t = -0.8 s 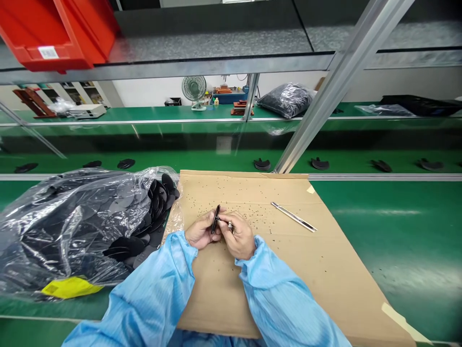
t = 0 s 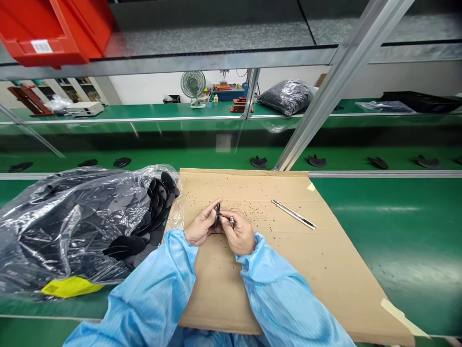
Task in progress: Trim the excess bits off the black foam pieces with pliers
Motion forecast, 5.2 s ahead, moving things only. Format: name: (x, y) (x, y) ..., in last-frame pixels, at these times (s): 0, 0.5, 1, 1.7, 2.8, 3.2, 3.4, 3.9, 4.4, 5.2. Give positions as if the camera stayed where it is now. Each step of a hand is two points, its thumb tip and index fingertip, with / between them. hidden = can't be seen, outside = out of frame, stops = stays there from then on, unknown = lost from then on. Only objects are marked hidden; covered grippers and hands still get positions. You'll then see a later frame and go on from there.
small metal pliers: (232, 222) (231, 220) (239, 215) (233, 225) (230, 225) (242, 219) (251, 210) (253, 206) (254, 203) (226, 209)
black curved foam piece: (217, 216) (215, 216) (214, 210) (215, 218) (215, 218) (213, 206) (196, 170) (179, 164) stops
black curved foam piece: (258, 162) (258, 162) (258, 162) (258, 162) (258, 162) (258, 162) (258, 162) (258, 162) (255, 153) (192, 213)
left hand: (216, 209)/(222, 199) (216, 211)/(216, 199) (215, 211)/(209, 206) (215, 217)/(219, 205) (215, 216)/(218, 202) (215, 205)/(211, 194) (199, 169)/(197, 160) (236, 165)/(232, 157) (248, 160)/(247, 159) (192, 201)/(189, 201)
right hand: (223, 217)/(219, 214) (222, 216)/(218, 211) (227, 212)/(228, 213) (224, 221)/(218, 218) (223, 220)/(216, 217) (233, 211)/(232, 206) (242, 203)/(247, 198) (245, 200)/(245, 203) (245, 197)/(245, 201) (223, 213)/(222, 201)

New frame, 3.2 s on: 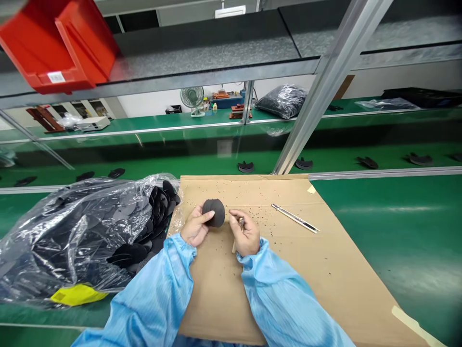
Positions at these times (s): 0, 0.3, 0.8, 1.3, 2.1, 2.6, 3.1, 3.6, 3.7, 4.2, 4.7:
small metal pliers: (240, 224) (250, 215) (252, 211) (253, 208) (225, 214) (211, 224) (212, 225) (217, 223) (215, 227) (207, 234) (208, 237)
black curved foam piece: (214, 212) (196, 176) (178, 171) stops
black curved foam piece: (246, 168) (246, 168) (246, 168) (244, 161) (190, 217) (192, 220) (192, 220) (193, 219) (194, 222) (193, 227) (196, 228)
left hand: (214, 210)/(210, 200) (199, 175)/(197, 167) (236, 170)/(232, 163) (247, 164)/(246, 164) (191, 208)/(189, 207) (195, 211)/(193, 212) (196, 213)/(193, 212) (194, 215)/(192, 206) (195, 213)/(194, 208) (198, 214)/(202, 213) (200, 217)/(206, 216)
right hand: (231, 217)/(230, 211) (240, 208)/(245, 203) (243, 204)/(244, 208) (244, 202)/(244, 206) (221, 219)/(220, 206) (210, 227)/(209, 217) (214, 228)/(209, 220) (215, 227)/(212, 218) (212, 231)/(209, 221) (205, 240)/(201, 226) (208, 241)/(201, 232)

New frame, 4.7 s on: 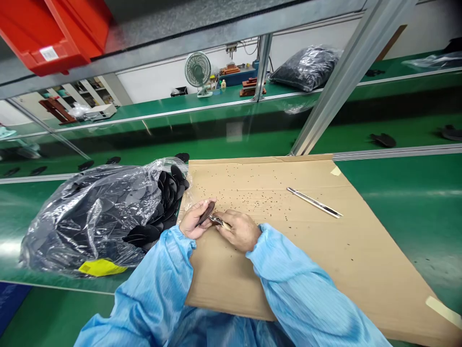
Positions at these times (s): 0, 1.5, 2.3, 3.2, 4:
small metal pliers: (219, 222) (188, 183) (239, 205) (237, 211) (237, 213)
black curved foam piece: (206, 213) (209, 205) (215, 213) (217, 214) (217, 217)
left hand: (210, 202)/(216, 201) (218, 210)/(216, 206) (218, 208)/(219, 201) (219, 213)/(218, 209) (220, 214)/(225, 212)
right hand: (218, 225)/(211, 217) (185, 192)/(184, 188) (229, 209)/(229, 201) (223, 210)/(225, 209) (222, 213)/(227, 215)

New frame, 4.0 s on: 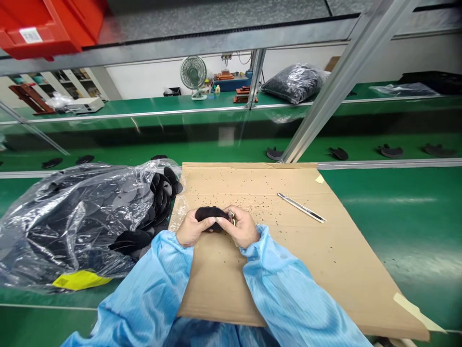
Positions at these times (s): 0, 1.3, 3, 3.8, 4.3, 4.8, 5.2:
small metal pliers: (232, 218) (229, 219) hidden hidden (226, 212) stops
black curved foam piece: (212, 222) (209, 213) hidden hidden (167, 155) stops
black curved foam piece: (274, 154) (274, 154) hidden hidden (199, 207) stops
flat black oval foam pad: (212, 214) (209, 210) hidden hidden (167, 154) stops
left hand: (215, 219)/(220, 216) (211, 210)/(210, 202) unknown

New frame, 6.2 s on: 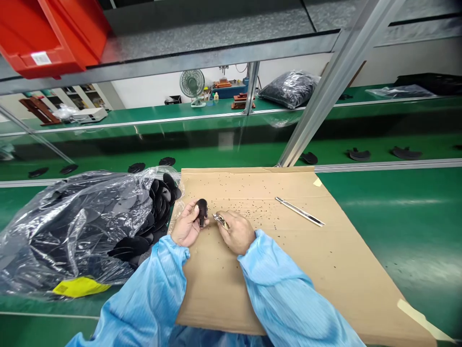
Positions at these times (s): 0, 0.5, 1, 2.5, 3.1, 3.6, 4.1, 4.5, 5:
small metal pliers: (221, 221) (212, 227) (212, 227) (186, 190) (187, 184) (188, 180) (238, 206) (234, 213) (229, 219)
black curved foam piece: (201, 212) (200, 220) (201, 221) (203, 216) (203, 216) (203, 216) (203, 209) (205, 215) (209, 221)
flat black oval foam pad: hidden hidden hidden hidden hidden (183, 191) (218, 209) (210, 212) (210, 214)
left hand: (201, 207)/(198, 201) (205, 209)/(205, 208) (207, 209)/(206, 209) (214, 213)/(214, 210) unknown
right hand: (221, 222)/(216, 219) (216, 230)/(210, 223) (219, 231)/(214, 227) (186, 196)/(185, 193) unknown

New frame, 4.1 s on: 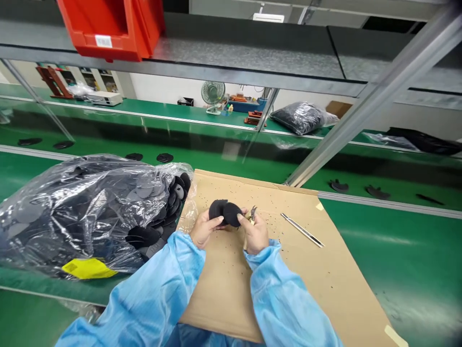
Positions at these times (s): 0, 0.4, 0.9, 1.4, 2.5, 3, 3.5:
small metal pliers: (253, 214) (247, 221) (243, 226) (244, 227) (237, 233) (249, 226) (247, 227)
black curved foam piece: (217, 211) (218, 217) (222, 224) (225, 225) (224, 221) (223, 223) (225, 227)
flat black oval foam pad: (232, 214) (224, 216) (224, 218) (226, 220) (224, 219) (224, 221) (224, 229)
left hand: (225, 216)/(224, 208) (227, 218)/(224, 211) (226, 221)/(226, 213) (229, 224)/(228, 221) (225, 217)/(227, 216) (222, 223)/(214, 222) (216, 227)/(219, 228)
right hand: (237, 214)/(239, 212) (235, 218)/(235, 218) (233, 220)/(230, 220) (230, 224)/(232, 225) (233, 226)/(224, 223) (238, 219)/(233, 217) (237, 224)/(236, 219)

